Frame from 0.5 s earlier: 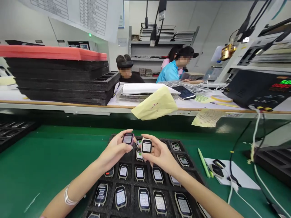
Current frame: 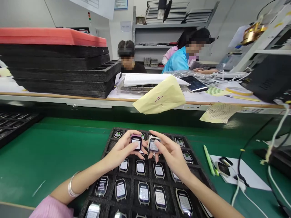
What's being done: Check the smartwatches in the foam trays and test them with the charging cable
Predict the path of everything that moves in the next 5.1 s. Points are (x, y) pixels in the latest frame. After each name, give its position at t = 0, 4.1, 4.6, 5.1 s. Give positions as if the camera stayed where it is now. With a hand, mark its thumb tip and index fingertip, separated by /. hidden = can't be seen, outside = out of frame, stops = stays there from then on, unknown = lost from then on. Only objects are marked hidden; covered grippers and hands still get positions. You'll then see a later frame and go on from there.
purple smartwatch: (136, 143) (138, 150) (138, 152) (135, 148)
left hand: (139, 142)/(141, 135) (143, 152)/(146, 136) (145, 156)/(146, 136) (143, 155)/(143, 134)

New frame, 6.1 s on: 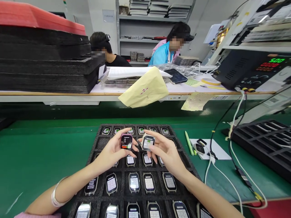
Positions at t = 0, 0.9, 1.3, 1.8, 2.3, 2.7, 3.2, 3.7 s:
purple smartwatch: (126, 142) (128, 142) (126, 143) (127, 141) (122, 138) (122, 138) (123, 139) (113, 139)
silver smartwatch: (148, 143) (147, 144) (147, 145) (146, 144) (142, 142) (143, 143) (143, 145) (127, 138)
left hand: (133, 150)/(134, 128) (136, 146)/(134, 129) (133, 142)/(135, 136) (134, 148)/(133, 130) (126, 151)/(126, 126) (124, 142)/(126, 127) (127, 149)/(126, 125) (116, 147)/(113, 126)
right hand: (148, 145)/(144, 130) (148, 145)/(143, 131) (147, 146)/(143, 132) (143, 153)/(141, 131) (138, 152)/(137, 131) (139, 152)/(138, 132) (140, 153)/(138, 133) (124, 144)/(122, 131)

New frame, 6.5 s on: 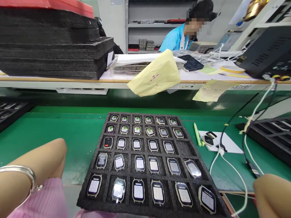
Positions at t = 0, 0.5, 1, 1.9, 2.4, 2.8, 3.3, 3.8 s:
silver smartwatch: (108, 142) (108, 142) (111, 140) (122, 128) (132, 127) (134, 129) (135, 132) (133, 133)
silver smartwatch: (121, 143) (121, 143) (121, 143) (139, 128) (152, 124) (152, 124) (152, 127) (156, 129)

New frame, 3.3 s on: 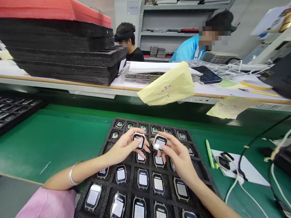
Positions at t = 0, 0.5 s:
left hand: (142, 139)/(146, 133) (141, 147)/(146, 134)

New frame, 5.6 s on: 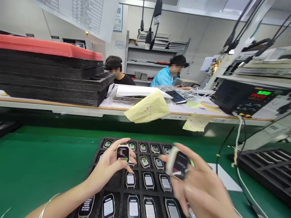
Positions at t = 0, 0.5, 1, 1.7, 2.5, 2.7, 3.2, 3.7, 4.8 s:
silver smartwatch: (123, 154) (126, 154) (130, 158) (129, 157) (126, 158) (124, 157) (121, 158) (116, 159) (101, 161)
silver smartwatch: (178, 163) (150, 160) (149, 160) (151, 162) (146, 164) (144, 164) (141, 166) (136, 163) (115, 166)
left hand: (129, 159)/(131, 139) (129, 161)/(131, 140) (134, 170)/(136, 146) (135, 165)/(136, 146) (134, 168)/(134, 143) (132, 161)/(133, 144) (131, 169)/(132, 143) (126, 172)/(126, 140) (91, 180)/(93, 167)
right hand: (174, 173)/(167, 145) (150, 164)/(147, 147) (149, 165)/(146, 147) (152, 161)/(148, 150) (146, 171)/(145, 150) (145, 172)/(144, 150) (145, 171)/(143, 151) (136, 171)/(137, 149) (188, 184)/(187, 174)

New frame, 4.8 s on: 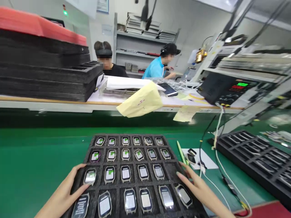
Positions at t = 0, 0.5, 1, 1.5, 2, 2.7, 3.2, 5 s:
silver smartwatch: (126, 173) (126, 173) (127, 164) (125, 154) (129, 142) (133, 144) (124, 144) hidden
silver smartwatch: (143, 171) (143, 171) (143, 163) (145, 155) (152, 139) (155, 139) (145, 143) hidden
black foam tray of smartwatches: (135, 176) (131, 168) stops
left hand: (86, 180)/(87, 166) (96, 165)/(98, 152) (124, 168)/(124, 157) (125, 157)/(124, 147) (129, 150)/(127, 134) (128, 149)/(132, 134) (127, 137)/(129, 127) unknown
right hand: (180, 170)/(178, 160) (162, 157)/(158, 148) (140, 170)/(138, 157) (141, 159)/(137, 147) (139, 144)/(139, 128) (146, 133)/(141, 133) (147, 136)/(139, 132) unknown

